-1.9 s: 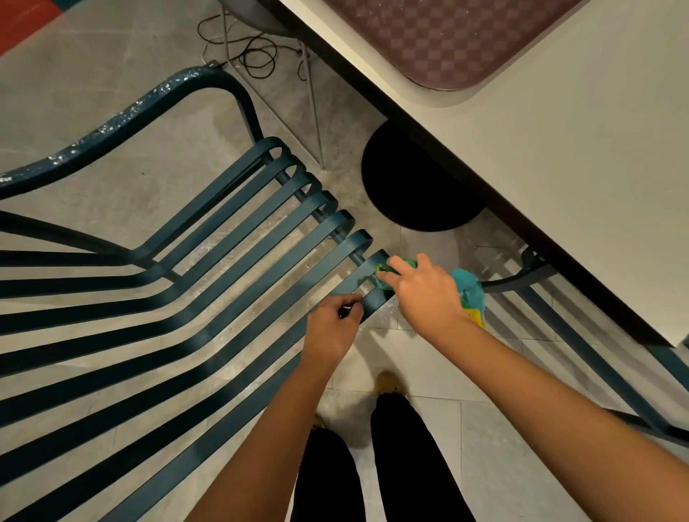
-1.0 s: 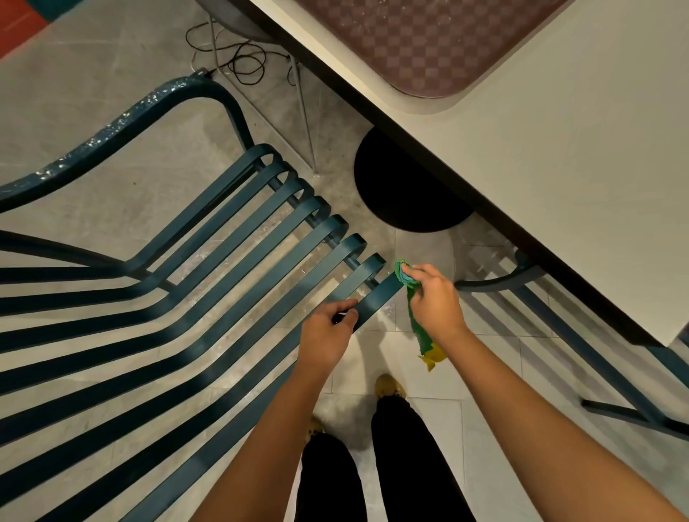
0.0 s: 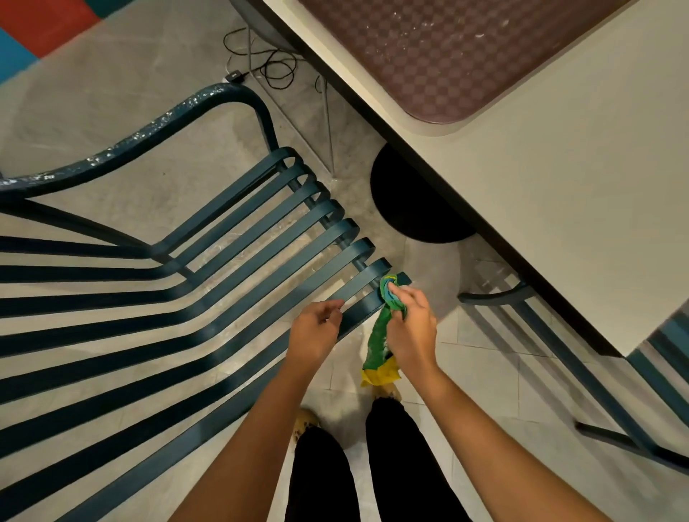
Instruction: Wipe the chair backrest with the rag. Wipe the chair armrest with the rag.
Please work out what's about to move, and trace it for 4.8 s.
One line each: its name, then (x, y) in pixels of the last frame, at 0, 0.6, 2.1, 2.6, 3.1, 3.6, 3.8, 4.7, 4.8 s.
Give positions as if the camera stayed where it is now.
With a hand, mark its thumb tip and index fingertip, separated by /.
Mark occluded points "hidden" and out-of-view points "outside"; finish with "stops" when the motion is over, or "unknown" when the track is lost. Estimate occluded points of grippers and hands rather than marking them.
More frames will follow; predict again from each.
green, teal and yellow rag: (380, 336) (384, 379) (423, 334) (318, 400) outside outside outside outside outside
left hand: (336, 307)/(341, 299) (246, 379)/(256, 360) (318, 335)/(316, 320) (215, 412)/(228, 381) outside outside outside outside outside
right hand: (401, 310)/(391, 283) (383, 337)/(383, 308) (428, 306)/(432, 269) (318, 365)/(334, 344) outside/(148, 492) outside outside outside outside

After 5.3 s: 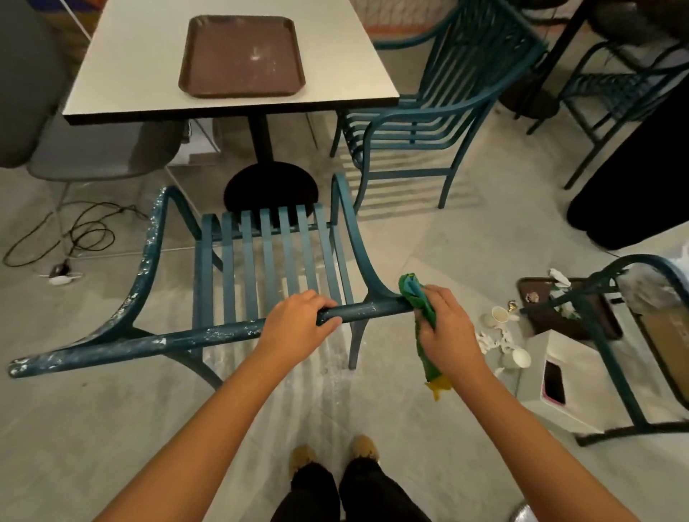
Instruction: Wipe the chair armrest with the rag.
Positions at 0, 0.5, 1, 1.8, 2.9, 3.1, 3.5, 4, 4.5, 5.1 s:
green, teal and yellow rag: (424, 328) (398, 300) (408, 299) (433, 380) (417, 366) (396, 357) (428, 346) (394, 375) (412, 365) (445, 383)
left hand: (343, 311)/(339, 295) (343, 313)/(339, 298) (341, 314)/(338, 301) (340, 314)/(337, 302) (340, 312)/(335, 297) (342, 311)/(336, 293) (445, 404)/(417, 319) (380, 336)/(394, 349) (373, 326)/(364, 317) (437, 356)/(436, 333)
right hand: (419, 315)/(415, 285) (406, 329)/(405, 291) (415, 312)/(410, 280) (425, 338)/(416, 322) (391, 300)/(390, 295) (382, 303)/(376, 295) (431, 319)/(428, 306) (406, 364)/(404, 341) (422, 339)/(412, 328) (447, 338)/(420, 336)

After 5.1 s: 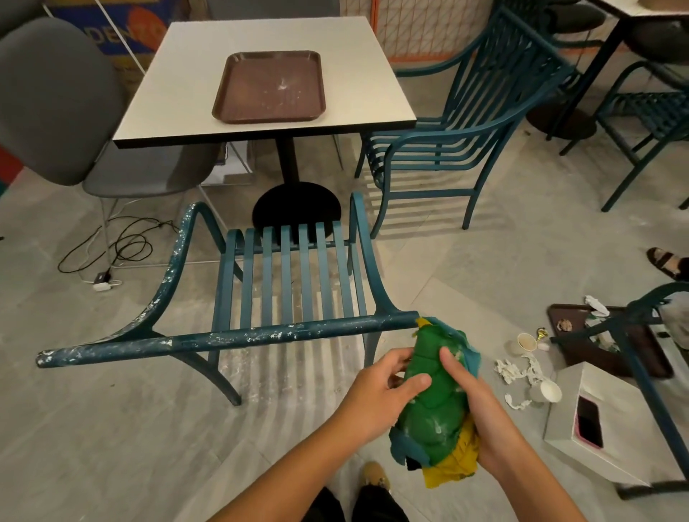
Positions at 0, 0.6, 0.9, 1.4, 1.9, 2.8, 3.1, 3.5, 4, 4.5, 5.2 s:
green, teal and yellow rag: (435, 400) (418, 362) (401, 377) (415, 364) (381, 381) (416, 353) (379, 370) (400, 376) (338, 351) (379, 367) (356, 377)
left hand: (428, 372)/(429, 349) (349, 330)/(347, 297) (312, 331)/(309, 301) (299, 332)/(301, 311) (299, 330)/(301, 310) (300, 329)/(301, 309) (299, 330)/(300, 309) (298, 328)/(300, 308) (299, 329)/(299, 310) (291, 331)/(287, 302) (223, 341)/(225, 323)
right hand: (437, 354)/(413, 351) (415, 315)/(415, 291) (395, 325)/(406, 300) (403, 310)/(410, 287) (366, 320)/(365, 299) (392, 306)/(393, 296) (353, 319)/(355, 310) (382, 322)/(386, 293) (339, 344)/(337, 303) (375, 342)/(377, 303) (353, 326)/(358, 301)

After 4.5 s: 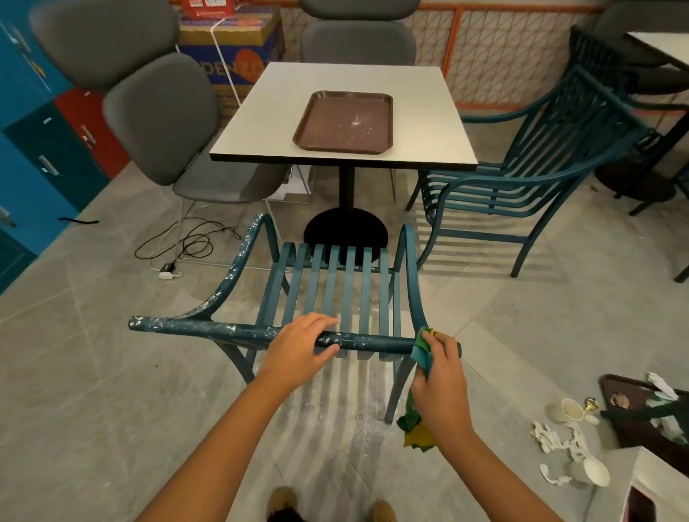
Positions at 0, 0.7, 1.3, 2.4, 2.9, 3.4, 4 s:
green, teal and yellow rag: (416, 390) (393, 393) (392, 371) (382, 395) (356, 389) (350, 388) (351, 400)
left hand: (339, 339)/(338, 312) (278, 336)/(281, 321) (279, 336)/(283, 318) (279, 335)/(282, 319) (278, 335)/(282, 317) (279, 336)/(282, 308) (249, 332)/(258, 316)
right hand: (415, 365)/(422, 328) (397, 345)/(405, 322) (380, 325)/(379, 311) (393, 362)/(399, 333) (365, 345)/(371, 320) (342, 329)/(349, 318) (357, 349)/(363, 325)

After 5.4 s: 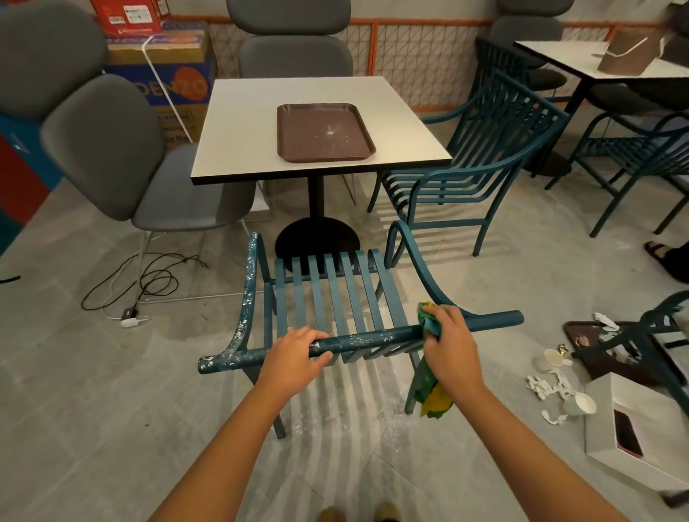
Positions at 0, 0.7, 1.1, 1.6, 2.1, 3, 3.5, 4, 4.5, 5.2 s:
green, teal and yellow rag: (428, 379) (409, 361) (424, 388) (405, 384) (398, 358) (342, 384) (363, 381) (340, 390) (386, 377) (376, 375)
left hand: (332, 346)/(330, 329) (332, 346)/(331, 330) (331, 345)/(331, 331) (330, 352)/(320, 320) (303, 352)/(300, 336) (301, 349)/(297, 327) (274, 356)/(276, 338) stops
right hand: (427, 330)/(424, 304) (391, 313)/(388, 308) (404, 330)/(403, 318) (394, 333)/(385, 313) (370, 316)/(374, 321) (348, 378)/(343, 330) (377, 363)/(381, 334) (345, 354)/(335, 324) (357, 327)/(362, 317) (349, 327)/(348, 320)

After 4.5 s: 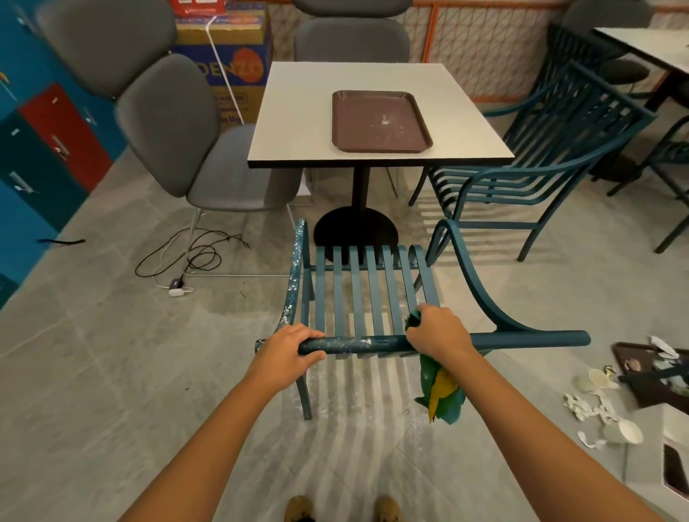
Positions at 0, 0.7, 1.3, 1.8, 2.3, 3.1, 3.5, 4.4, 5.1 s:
green, teal and yellow rag: (438, 382) (429, 380) (411, 392) (355, 392) (362, 389) (367, 389) (356, 386) (358, 397) (327, 396)
left hand: (326, 348)/(327, 330) (326, 346)/(327, 328) (321, 349)/(323, 322) (302, 346)/(306, 330) (300, 345)/(306, 327) (301, 344)/(305, 326) (302, 344)/(306, 326) (302, 344)/(306, 323) (284, 345)/(285, 330)
right hand: (411, 328)/(415, 319) (404, 327)/(401, 320) (407, 347)/(400, 319) (370, 371)/(361, 329) (377, 372)/(375, 333) (361, 337)/(364, 325) (345, 338)/(338, 320) (363, 353)/(359, 331) (342, 364)/(333, 340)

